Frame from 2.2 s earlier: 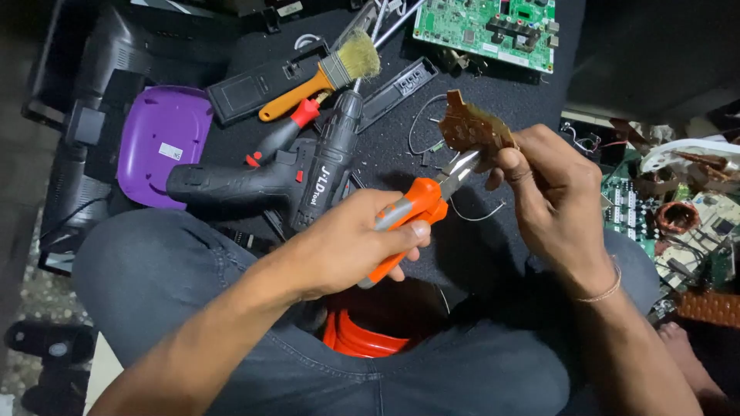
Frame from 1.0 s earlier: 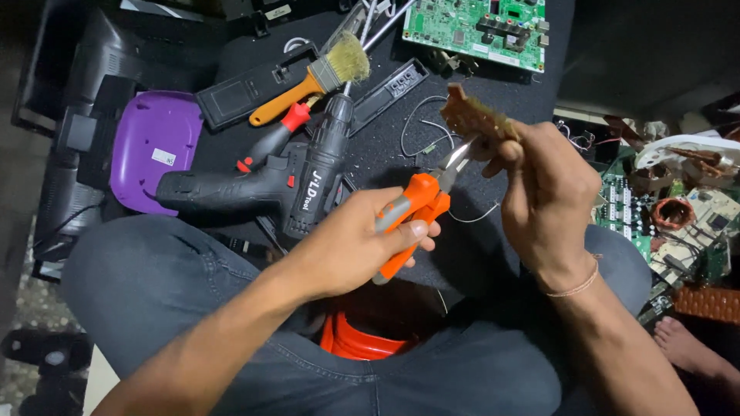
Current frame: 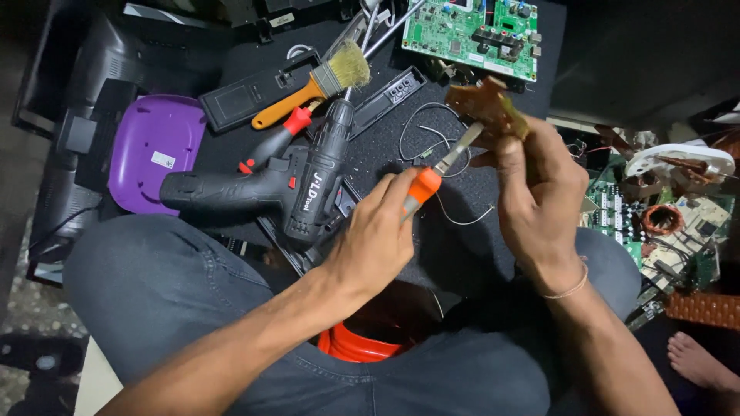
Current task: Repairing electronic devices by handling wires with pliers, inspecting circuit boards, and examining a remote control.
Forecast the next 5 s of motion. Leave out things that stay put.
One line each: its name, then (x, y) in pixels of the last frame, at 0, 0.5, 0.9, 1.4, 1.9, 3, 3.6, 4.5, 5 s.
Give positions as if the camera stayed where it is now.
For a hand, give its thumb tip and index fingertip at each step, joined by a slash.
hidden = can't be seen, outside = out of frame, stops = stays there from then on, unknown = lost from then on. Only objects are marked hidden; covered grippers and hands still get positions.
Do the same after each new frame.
orange and grey pliers: (423, 187) (416, 188) (424, 182) (431, 176) (427, 176) (427, 172) (450, 204) (450, 203) (454, 208)
small brown circuit board: (488, 109) (467, 119) (487, 106) (507, 104) (487, 113) (529, 101) (526, 99) (533, 109) (535, 96)
left hand: (402, 213)/(421, 169) (398, 210)/(406, 166) (399, 208)/(419, 162) (398, 197)/(423, 152) (396, 198)/(411, 146) (405, 199)/(421, 147) (449, 228)/(471, 203) (444, 229)/(483, 219) (447, 241)/(474, 226)
right hand: (507, 137)/(494, 116) (478, 136)/(460, 122) (501, 126)/(476, 117) (523, 124)/(494, 102) (499, 140)/(489, 100) (539, 126)/(519, 118) (544, 126)/(522, 104) (542, 141)/(545, 101) (558, 118)/(536, 85)

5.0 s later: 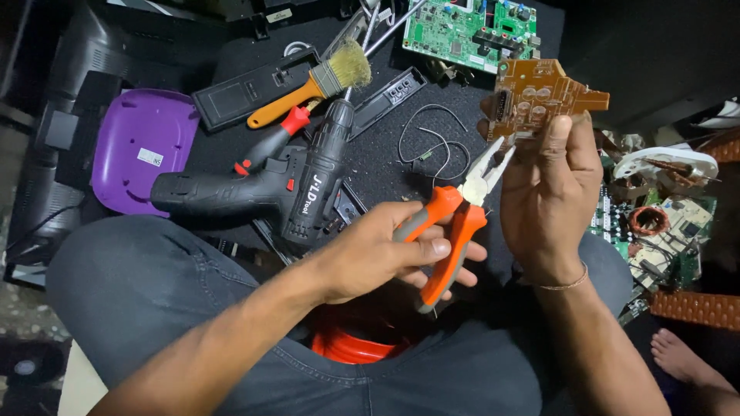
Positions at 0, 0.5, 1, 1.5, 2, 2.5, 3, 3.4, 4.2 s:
orange and grey pliers: (456, 211) (429, 199) (423, 196) (417, 197) (413, 202) (408, 210) (415, 210) (419, 201) (426, 204)
small brown circuit board: (539, 99) (511, 105) (498, 117) (483, 132) (466, 135) (442, 148) (442, 148) (457, 133) (475, 137)
left hand: (450, 245)/(475, 229) (407, 231)/(428, 185) (409, 221)/(420, 192) (391, 226)/(409, 181) (382, 231)/(396, 189) (376, 236)/(391, 201) (398, 236)/(397, 203) (426, 233)/(409, 201) (417, 224)/(417, 206)
right hand: (563, 122)/(540, 88) (528, 128)/(518, 155) (512, 123)/(490, 143) (493, 123)/(469, 133) (482, 134)/(471, 112) (455, 141)/(439, 165) (451, 132)/(437, 178) (473, 119)/(449, 162) (508, 119)/(470, 137)

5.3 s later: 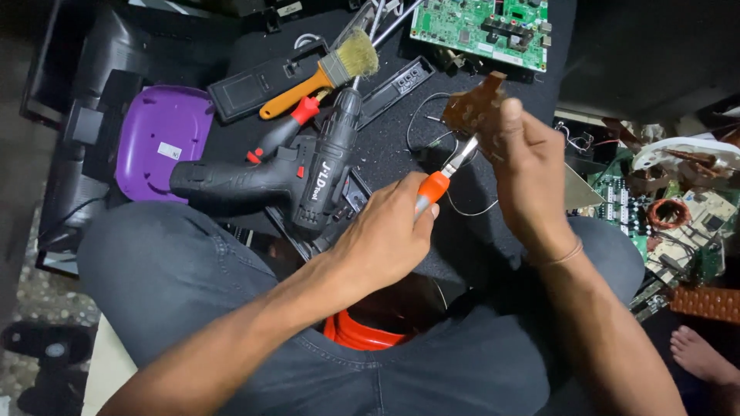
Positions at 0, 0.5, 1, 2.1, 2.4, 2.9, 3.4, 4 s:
orange and grey pliers: (432, 188) (447, 187) (455, 198) (429, 190) (430, 185) (429, 187) (417, 196) (395, 191)
small brown circuit board: (479, 114) (502, 114) (555, 102) (489, 142) stops
tiny dark electronic component: hidden hidden hidden hidden (496, 136) (496, 133) (524, 121) hidden
left hand: (431, 207)/(427, 186) (435, 209)/(439, 176) (432, 221)/(457, 184) (409, 215)/(431, 152) (403, 206)/(432, 149) (405, 203)/(435, 158) (415, 210)/(415, 182) (547, 382)/(576, 338)
right hand: (510, 105)/(482, 140) (541, 86)/(494, 108) (610, 90)/(556, 80) (526, 147)/(506, 115) (501, 149)/(496, 132) (498, 146)/(498, 135) (529, 131)/(534, 128) (532, 139)/(526, 125)

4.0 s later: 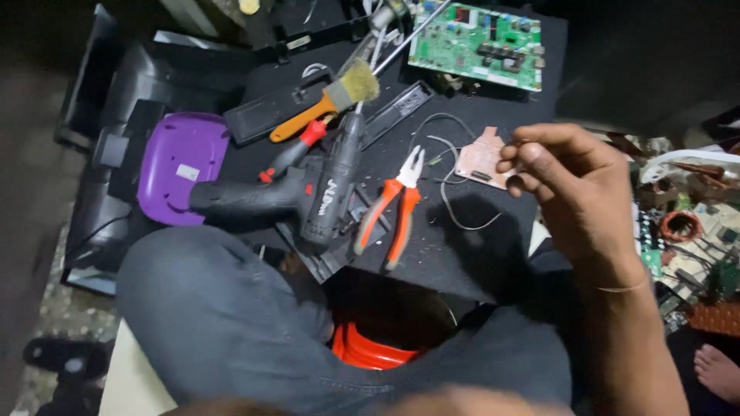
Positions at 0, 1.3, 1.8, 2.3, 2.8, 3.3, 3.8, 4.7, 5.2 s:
tiny dark electronic component: hidden hidden hidden hidden hidden hidden (475, 89) (446, 90) (437, 97)
left hand: (530, 373)/(557, 332) (486, 191)/(490, 183) (462, 77)/(455, 80) (403, 91)/(409, 94) (415, 91)/(439, 69) (422, 67)/(454, 44) (457, 91)/(475, 61) (432, 94)/(430, 88) (417, 88)/(406, 101)
right hand: (523, 150)/(517, 138) (482, 194)/(483, 198) (570, 167)/(568, 169) (612, 195)/(617, 190) (495, 187)/(501, 160) (456, 111)/(437, 129) (482, 112)/(475, 126) (444, 111)/(446, 115) (445, 115)/(439, 129)

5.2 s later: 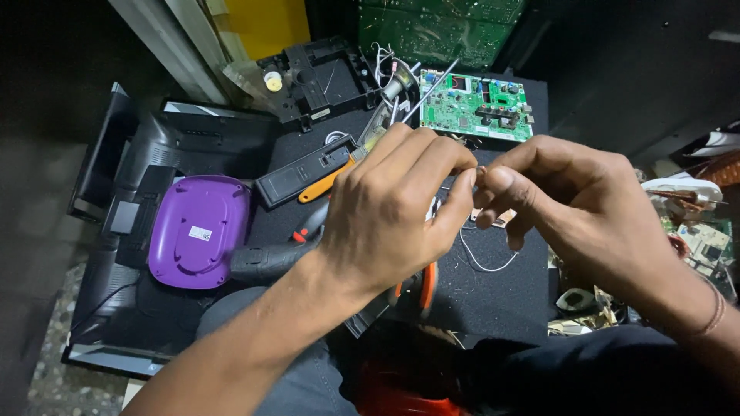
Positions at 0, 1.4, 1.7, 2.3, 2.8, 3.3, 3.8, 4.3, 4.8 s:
tiny dark electronic component: (480, 170) (459, 175) (456, 170) hidden hidden hidden hidden hidden hidden
short green wire with small connector: hidden hidden hidden hidden hidden hidden (444, 189) (442, 194) (437, 204)
left hand: (465, 165)/(459, 177) (453, 179)/(436, 195) (463, 174)/(440, 189) (409, 193)/(406, 201) (400, 195)/(404, 199) (403, 177)/(400, 192) (429, 194)/(435, 198) (435, 200)/(438, 207) (425, 206)/(428, 218)
right hand: (486, 183)/(477, 193) (465, 184)/(467, 188) (466, 178)/(461, 183) (456, 217)/(452, 210) (461, 219)/(455, 209) (457, 214)/(456, 209) (452, 191)/(449, 192) (447, 197)/(446, 192) (439, 206)/(441, 209)

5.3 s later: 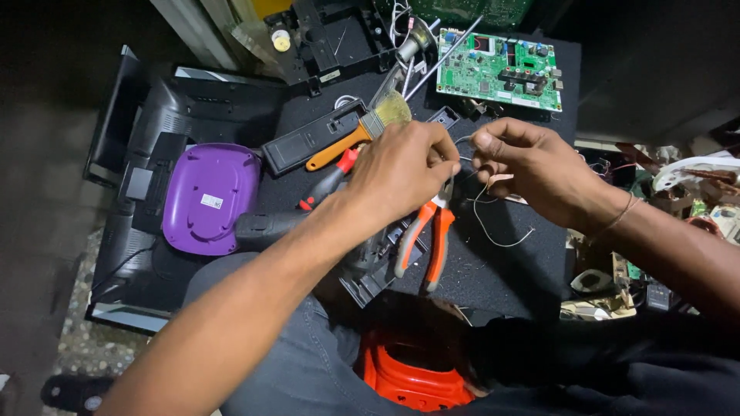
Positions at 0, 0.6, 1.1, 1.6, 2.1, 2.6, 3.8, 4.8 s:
short green wire with small connector: (462, 159) (471, 143) (440, 156) (415, 167) stops
left hand: (450, 165)/(452, 164) (457, 153)/(465, 151) (417, 137)/(419, 143) (407, 141)/(411, 143) (438, 148)/(441, 154) (428, 155)/(435, 159) (402, 132)/(403, 142) (401, 147)/(387, 157)
right hand: (473, 138)/(469, 145) (473, 136)/(471, 148) (477, 150)/(477, 157) (484, 156)/(482, 155) (496, 161)/(491, 155) (504, 165)/(491, 159) (501, 174)/(499, 165) (538, 159)/(535, 153)

